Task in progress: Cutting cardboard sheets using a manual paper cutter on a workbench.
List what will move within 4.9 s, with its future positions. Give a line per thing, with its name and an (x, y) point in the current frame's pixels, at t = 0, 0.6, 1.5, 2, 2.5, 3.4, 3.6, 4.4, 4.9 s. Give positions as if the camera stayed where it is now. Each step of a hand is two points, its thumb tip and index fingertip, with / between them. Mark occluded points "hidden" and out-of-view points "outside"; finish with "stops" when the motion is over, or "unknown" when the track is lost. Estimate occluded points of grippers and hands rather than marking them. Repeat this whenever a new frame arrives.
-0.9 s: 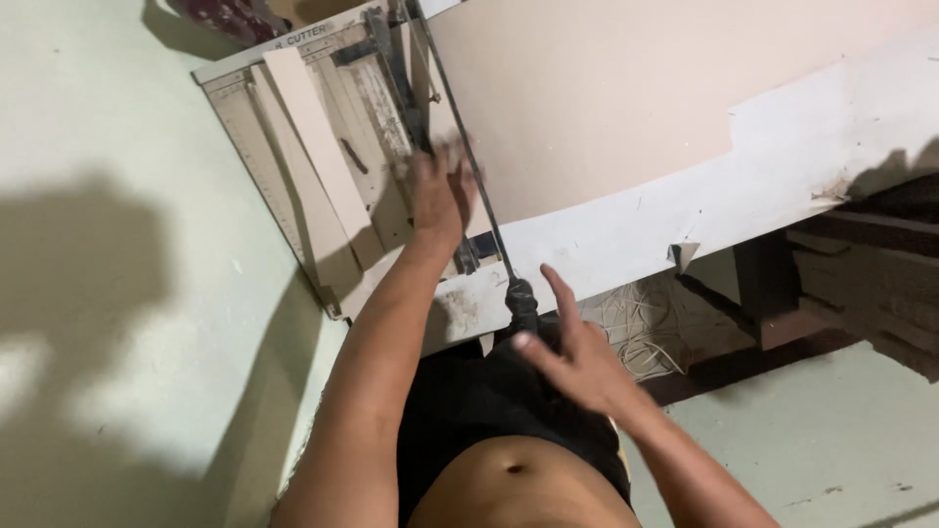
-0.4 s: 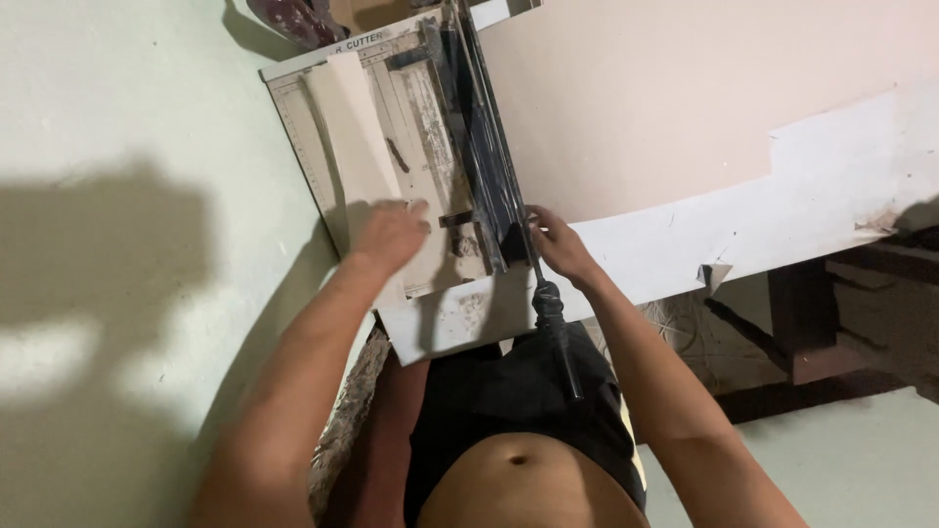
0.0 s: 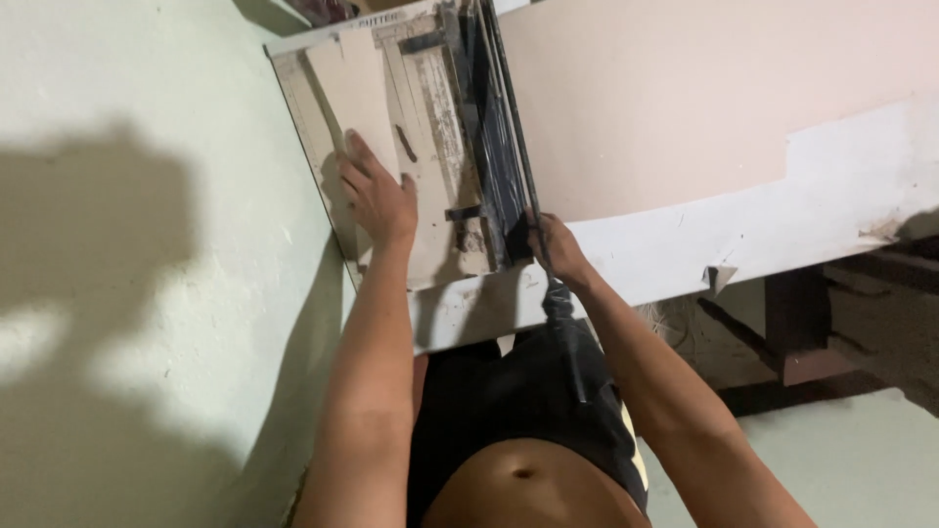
large beige cardboard sheet: (648, 100) (649, 100) (637, 115) (631, 109) (640, 105) (604, 99) (603, 107) (619, 91) (610, 110)
beige cardboard strip: hidden hidden hidden (502, 130) (487, 137) (362, 132) (362, 132) (362, 132) hidden
beige cardboard strip: hidden hidden hidden hidden hidden hidden hidden (436, 131) (375, 137)
left hand: (406, 175)/(345, 132) (398, 197)/(333, 170) (508, 215)/(493, 139) (505, 211)/(494, 138) (514, 239)/(512, 242) (503, 203)/(488, 132) (505, 206)/(488, 133) (485, 238)/(481, 246) (451, 191)/(437, 135)
right hand: (522, 233)/(521, 226) (612, 209)/(627, 216) (594, 217)/(585, 239) (544, 313)/(556, 264) (607, 253)/(604, 247) (585, 214)/(577, 242) (536, 334)/(563, 274) (616, 225)/(630, 227) (596, 224)/(591, 229)

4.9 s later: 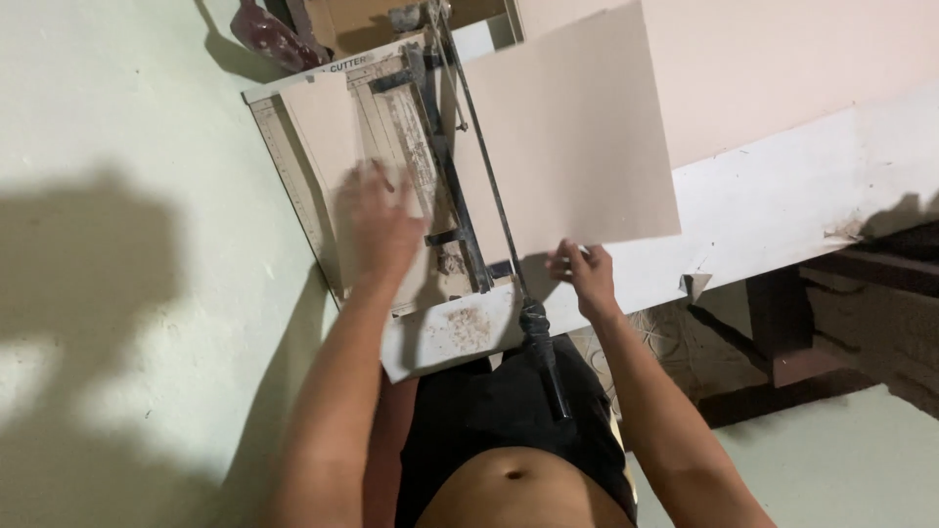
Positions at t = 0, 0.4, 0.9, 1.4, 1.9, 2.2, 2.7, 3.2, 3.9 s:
paper cutter blade arm with black handle: (512, 245) (512, 245) (494, 224) (501, 232) (508, 250) (508, 250) (508, 250) (508, 250) (502, 231)
large beige cardboard sheet: (565, 135) (543, 133) (555, 122) (561, 134) (556, 137) (556, 131) (563, 133) (536, 141) (547, 133)
beige cardboard strip: hidden hidden (462, 149) (471, 158) (466, 181) (345, 177) (339, 181) (333, 170) (333, 170)
left hand: (420, 219)/(402, 169) (478, 232)/(459, 160) (477, 233)/(460, 159) (476, 236)/(458, 163) (500, 266)/(498, 267) (416, 275)/(416, 282) (405, 258)/(389, 219) (490, 236)/(464, 170) (481, 235)/(460, 162)
right hand: (563, 241)/(560, 245) (552, 236)/(549, 254) (520, 326)/(529, 280) (520, 325)/(524, 280) (537, 241)/(527, 251) (492, 218)/(492, 230) (596, 223)/(603, 230) (566, 235)/(560, 241) (512, 317)/(526, 281)

